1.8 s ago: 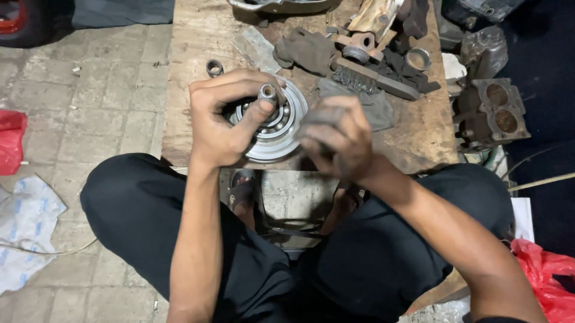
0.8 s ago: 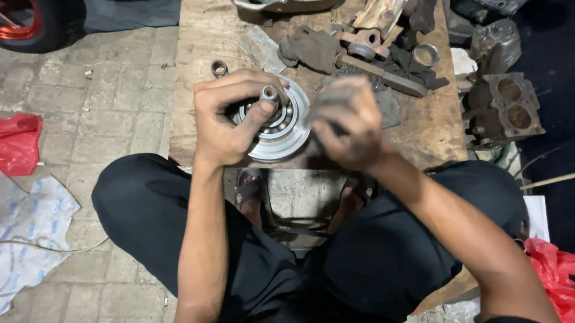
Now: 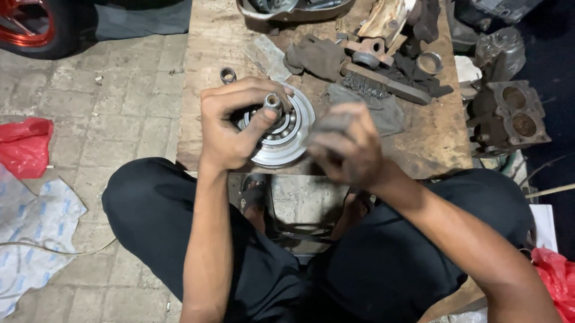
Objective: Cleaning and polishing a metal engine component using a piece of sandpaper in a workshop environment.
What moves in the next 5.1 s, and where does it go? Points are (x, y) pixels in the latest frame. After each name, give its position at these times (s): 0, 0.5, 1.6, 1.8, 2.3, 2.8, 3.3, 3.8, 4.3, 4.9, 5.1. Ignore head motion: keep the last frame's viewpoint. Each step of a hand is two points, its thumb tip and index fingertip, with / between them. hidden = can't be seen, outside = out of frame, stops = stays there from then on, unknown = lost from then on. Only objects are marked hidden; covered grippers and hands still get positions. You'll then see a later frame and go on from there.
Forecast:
small piece of sandpaper: (309, 140) (310, 132) (309, 145) (315, 134) (315, 136) (311, 143) (315, 139) (314, 135) (308, 146) (313, 128) (318, 130)
left hand: (278, 109)/(283, 112) (287, 112)/(289, 113) (289, 116)/(289, 116) (286, 111)/(289, 113) (287, 113)/(290, 114) (287, 116)/(290, 118) (285, 115)/(290, 114) (285, 112)/(290, 112) (285, 116)/(287, 116) (287, 104)/(282, 91) (287, 104)/(283, 96)
right hand: (306, 147)/(310, 140) (314, 133)/(309, 128) (309, 156)/(307, 149) (317, 141)/(315, 132) (318, 143)/(316, 133) (311, 151)/(310, 148) (315, 146)/(314, 140) (317, 141)/(316, 133) (307, 155)/(307, 148) (316, 139)/(312, 134) (322, 137)/(320, 132)

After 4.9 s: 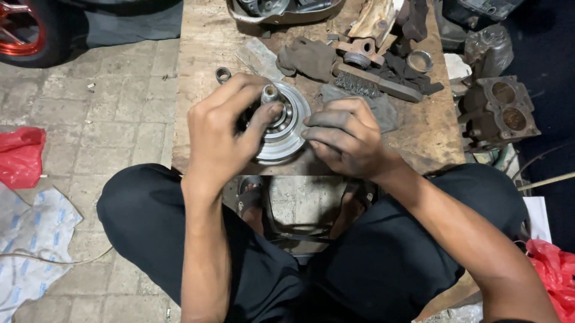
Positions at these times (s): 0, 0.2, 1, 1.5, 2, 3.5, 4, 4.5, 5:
small piece of sandpaper: (305, 128) (310, 129) (310, 142) (299, 147) (306, 133) (296, 141) (303, 128) (292, 151) (301, 130)
left hand: (278, 104)/(271, 91) (277, 105)/(272, 97) (287, 126)/(284, 119) (280, 125)/(282, 116) (281, 122)/(283, 115) (271, 110)/(275, 116) (276, 109)/(277, 113) stops
right hand: (309, 139)/(304, 134) (314, 137)/(312, 132) (313, 161)/(306, 141) (306, 154)/(296, 146) (309, 143)/(306, 137) (304, 158)/(294, 147) (307, 137)/(309, 133) (299, 163)/(294, 160) (304, 140)/(300, 135)

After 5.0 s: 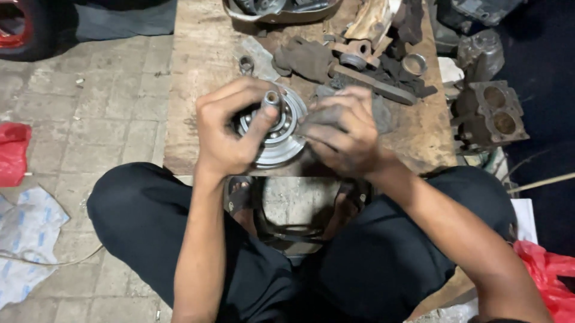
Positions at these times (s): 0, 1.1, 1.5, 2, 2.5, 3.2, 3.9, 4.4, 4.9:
small piece of sandpaper: (300, 127) (293, 145) (300, 148) (309, 127) (303, 134) (304, 127) (308, 121) (296, 139) (305, 125)
left hand: (276, 106)/(278, 109) (278, 114)/(276, 115) (287, 122)/(286, 117) (286, 115)/(283, 114) (281, 111)/(281, 114) (278, 102)/(279, 107) stops
right hand: (303, 137)/(299, 133) (301, 162)/(294, 155) (302, 152)/(303, 148) (309, 134)/(309, 132) (305, 140)/(304, 137) (314, 132)/(306, 128) (313, 127)/(308, 122) (300, 150)/(295, 142) (308, 127)/(308, 125)

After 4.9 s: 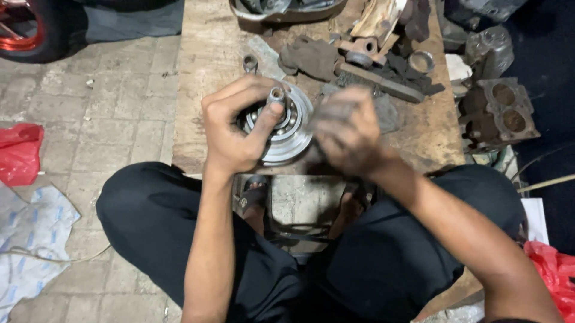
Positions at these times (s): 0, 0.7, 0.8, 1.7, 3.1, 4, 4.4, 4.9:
small piece of sandpaper: (310, 125) (303, 137) (300, 139) (306, 133) (300, 142) (308, 125) (307, 121) (294, 147)
right hand: (313, 127)/(312, 125) (307, 145)/(307, 142) (308, 145)/(301, 140) (310, 139)/(308, 132) (306, 151)/(301, 144) (313, 129)/(308, 124) (313, 126)/(307, 120) (299, 154)/(292, 148)

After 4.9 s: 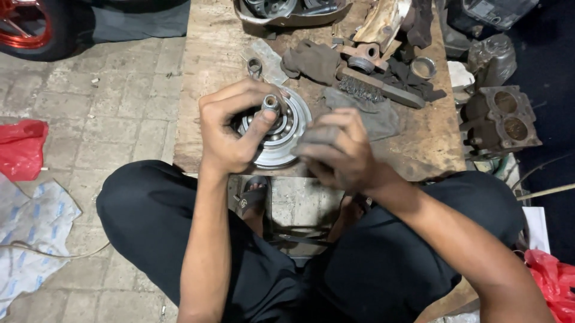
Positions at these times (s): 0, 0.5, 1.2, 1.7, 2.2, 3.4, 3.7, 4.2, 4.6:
small piece of sandpaper: (296, 148) (309, 119) (305, 130) (296, 144) (304, 128) (300, 149) (306, 138) (303, 147) (305, 143)
left hand: (278, 107)/(282, 112) (271, 105)/(277, 110) (282, 111)/(274, 116) (280, 108)/(273, 116) (280, 112)/(275, 116) (282, 122)/(275, 123) (284, 122)/(278, 124) (286, 121)/(280, 122) (292, 125)/(284, 123)
right hand: (300, 155)/(294, 149) (315, 128)/(307, 122) (311, 136)/(304, 130) (298, 150)/(298, 144) (309, 136)/(303, 129) (304, 157)/(300, 151) (307, 145)/(310, 145) (306, 156)/(304, 153) (310, 151)/(304, 148)

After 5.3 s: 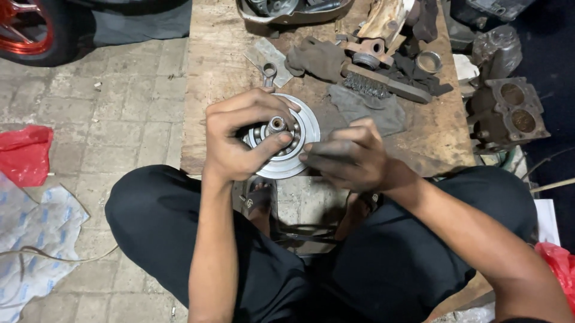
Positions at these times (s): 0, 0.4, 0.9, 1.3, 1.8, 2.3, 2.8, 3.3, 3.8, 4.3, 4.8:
small piece of sandpaper: (305, 154) (315, 141) (309, 151) (302, 160) (312, 146) (319, 135) (307, 160) (320, 133) (305, 159) (317, 128) (307, 154)
left hand: (295, 132)/(289, 129) (292, 128)/(288, 126) (290, 127)/(286, 125) (295, 124)/(286, 123) (295, 119)/(288, 119) (303, 120)/(296, 118) (297, 121)/(291, 120) (302, 118)/(294, 115) (297, 119)/(288, 118) (301, 118)/(292, 117) (296, 121)/(289, 120)
right hand: (321, 170)/(303, 162) (325, 146)/(315, 146) (323, 162)/(311, 161) (316, 169)/(307, 166) (319, 153)/(320, 149) (330, 143)/(326, 140) (322, 171)/(309, 171) (329, 138)/(320, 140) (318, 168)/(309, 168) (325, 131)/(321, 135) (316, 164)/(310, 157)

